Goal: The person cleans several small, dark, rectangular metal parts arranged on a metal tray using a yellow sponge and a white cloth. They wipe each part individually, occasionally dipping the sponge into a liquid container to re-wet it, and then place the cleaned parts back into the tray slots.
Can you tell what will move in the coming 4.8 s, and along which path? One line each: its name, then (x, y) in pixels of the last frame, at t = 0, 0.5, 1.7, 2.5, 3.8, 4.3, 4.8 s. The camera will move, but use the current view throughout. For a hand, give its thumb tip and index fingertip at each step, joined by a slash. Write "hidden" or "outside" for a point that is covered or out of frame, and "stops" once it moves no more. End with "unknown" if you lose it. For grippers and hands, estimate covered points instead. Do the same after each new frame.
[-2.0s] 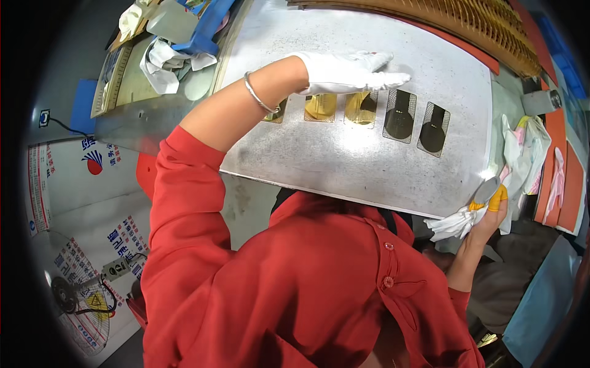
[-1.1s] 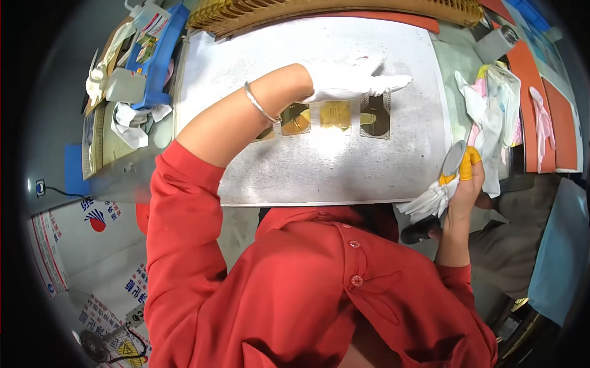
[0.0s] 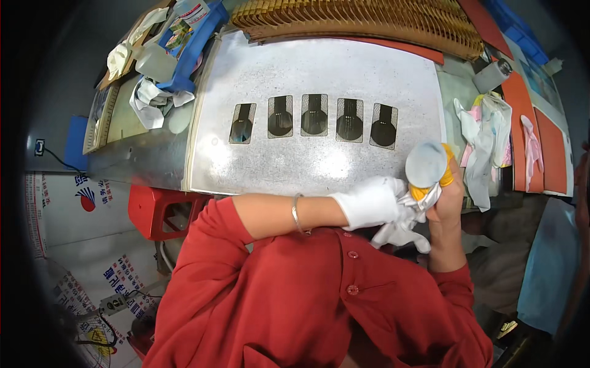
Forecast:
round grey disc pad: (426, 165) (289, 105) (164, 14) (203, 1) hidden (470, 189) (412, 135)
white glove used as a wiping cloth: (406, 224) hidden (185, 40) (228, 34) (474, 226) (466, 223) (437, 183)
translucent squeeze bottle: (156, 62) (156, 62) (159, 60) (170, 53) (161, 58) stops
left hand: (414, 212)/(403, 203) (313, 131)/(278, 87) (177, 57)/(160, 57) (191, 59)/(171, 53) (488, 136)/(494, 132) (387, 124)/(397, 71) (385, 143)/(392, 98)
right hand: (443, 153)/(432, 146) (292, 92)/(288, 100) (169, 1)/(163, 11) outside (490, 160)/(492, 163) (473, 179)/(477, 177) (412, 125)/(419, 122)

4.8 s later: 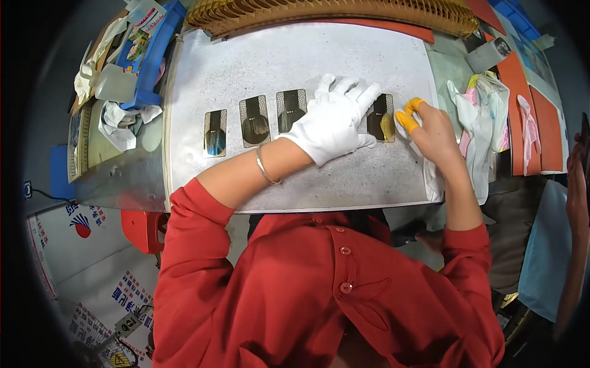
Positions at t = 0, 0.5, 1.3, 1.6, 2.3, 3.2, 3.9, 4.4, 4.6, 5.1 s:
round grey disc pad: (401, 125) (374, 100) (374, 116) (376, 117) (377, 138) (330, 97) (331, 111) (331, 127) (334, 139) (316, 127)
white glove used as a wiping cloth: (431, 177) (419, 151) (416, 171) (415, 181) (426, 194) (384, 149) (388, 163) (391, 178) (400, 185) (368, 172)
left hand: (372, 138)/(375, 87) (370, 132)/(361, 78) (375, 134)/(370, 82) (372, 136)/(369, 86) (366, 154)/(368, 84) (322, 137)/(311, 81) (327, 139)/(321, 87) (324, 148)/(322, 85) (320, 154)/(322, 87) (281, 145)/(266, 85)
right hand: (401, 115)/(408, 110) (384, 95)/(385, 90) (386, 115)/(390, 110) (382, 121)/(389, 118) (377, 141)/(390, 142) (340, 91)/(345, 88) (340, 112)/(348, 110) (342, 135)/(347, 132) (339, 146)/(348, 145) (318, 117)/(332, 112)

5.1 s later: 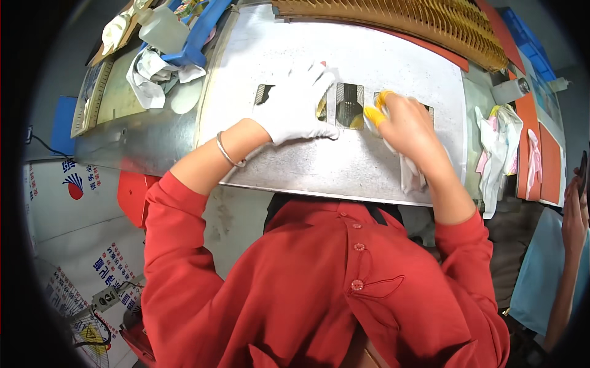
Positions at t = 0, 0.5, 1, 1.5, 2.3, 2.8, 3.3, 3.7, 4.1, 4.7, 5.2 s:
round grey disc pad: (371, 122) (346, 94) (344, 106) (345, 124) (312, 90) (311, 98) (309, 114) (310, 128) (322, 133) (268, 94) (268, 106)
white glove used as a wiping cloth: (410, 171) (391, 146) (396, 160) (407, 169) (366, 135) (369, 143) (376, 150) (380, 166) (370, 180) (332, 126) (340, 128)
left hand: (333, 133)/(331, 74) (336, 126)/(334, 75) (341, 127)/(342, 81) (334, 139)/(340, 80) (306, 128)/(294, 74) (307, 122)/(301, 73) (307, 127)/(303, 77) (298, 139)/(303, 76) (260, 135)/(270, 73) (261, 132)/(248, 82) (261, 130)/(257, 84)
right hand: (376, 114)/(386, 113) (354, 94)/(359, 91) (355, 110)/(360, 108) (353, 134)/(359, 132) (320, 84)/(324, 82) (314, 96)/(325, 95) (310, 111)/(324, 111) (313, 135)/(324, 133) (320, 130)/(336, 128) (272, 90)/(280, 88) (272, 107)/(281, 102)

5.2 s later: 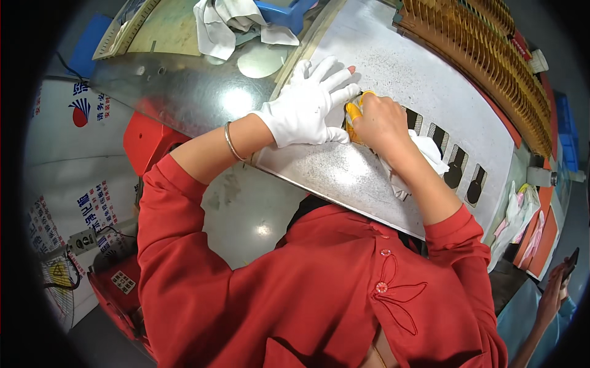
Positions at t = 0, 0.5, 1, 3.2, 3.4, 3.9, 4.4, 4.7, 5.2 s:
round grey disc pad: (352, 110) (346, 131) (347, 180) (479, 243) stops
white glove used as a wiping cloth: (417, 164) (418, 174) (425, 200) (463, 265) stops
dark rectangular metal plate: (476, 186) (476, 186) (476, 186) (472, 191) (476, 199) (476, 183) stops
dark rectangular metal plate: (454, 167) (454, 167) (454, 167) (454, 167) (454, 167) (454, 167) (454, 186) (458, 174) (453, 171)
dark rectangular metal plate: (436, 143) (436, 143) (436, 143) (436, 143) (436, 143) (436, 143) (436, 143) (436, 143) (435, 166)
left hand: (341, 134)/(356, 86) (331, 148)/(355, 89) (337, 133)/(356, 81) (466, 198)/(482, 179) (474, 209)/(487, 187) (435, 188)/(468, 146) (450, 193)/(467, 171) (442, 192)/(472, 154) (422, 178)/(451, 157)
right hand: (358, 114)/(367, 112) (350, 136)/(360, 135) (348, 181)/(360, 178) (482, 244)/(480, 241) stops

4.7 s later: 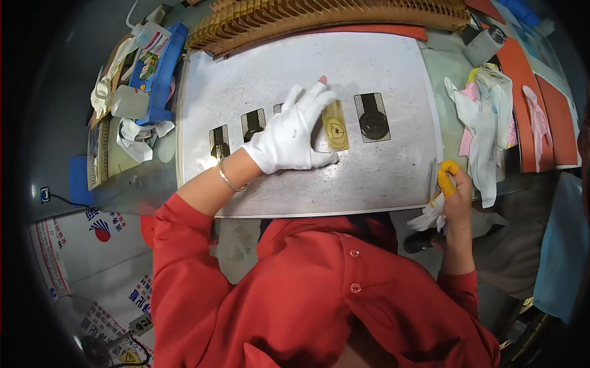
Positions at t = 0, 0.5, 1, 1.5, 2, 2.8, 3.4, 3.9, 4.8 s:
round grey disc pad: (434, 179) (437, 179) (440, 177) (444, 173) (445, 174) (451, 173) stops
white glove used as a wiping cloth: (429, 215) (430, 218) (431, 217) (434, 216) (436, 216) (441, 215) stops
dark rectangular metal plate: (279, 114) (300, 138) (288, 128) stops
dark rectangular metal plate: (254, 127) (254, 127) (261, 134) (261, 147) (254, 138) stops
left hand: (331, 155)/(334, 96) (296, 157)/(309, 118) (274, 158)/(264, 102) (261, 159)/(260, 125) (227, 167)/(221, 115) (212, 166)/(198, 119) (201, 125)/(220, 112) (205, 117)/(220, 110) (237, 109)/(252, 93)
right hand: (439, 172)/(436, 173) (444, 172)/(441, 170) (445, 171)/(443, 165) (450, 168)/(447, 162) (453, 166)/(449, 162) (458, 163)/(454, 158) stops

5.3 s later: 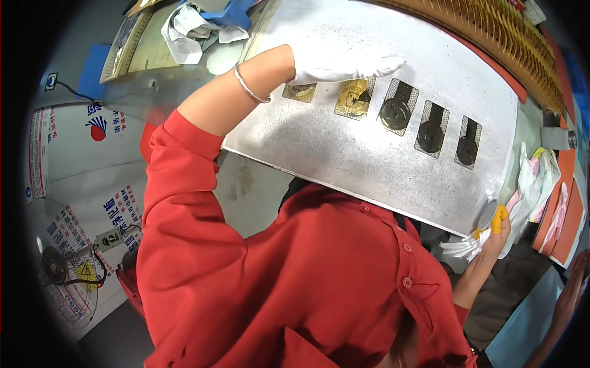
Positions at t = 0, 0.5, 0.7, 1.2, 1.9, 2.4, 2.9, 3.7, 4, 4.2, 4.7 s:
left hand: (398, 77)/(390, 58) (425, 92)/(405, 60) (444, 101)/(417, 63) (462, 108)/(433, 73) (455, 111)/(460, 93) (496, 137)/(464, 91) (513, 138)/(492, 118) (525, 154)/(502, 125) (518, 144)/(505, 127) (512, 139)/(513, 125) (518, 141)/(508, 115)
right hand: (497, 212)/(495, 204) (495, 211)/(493, 203) (494, 211)/(492, 204) (491, 212)/(490, 203) (491, 214)/(489, 205) (489, 213)/(488, 204) (486, 212)/(483, 209) stops

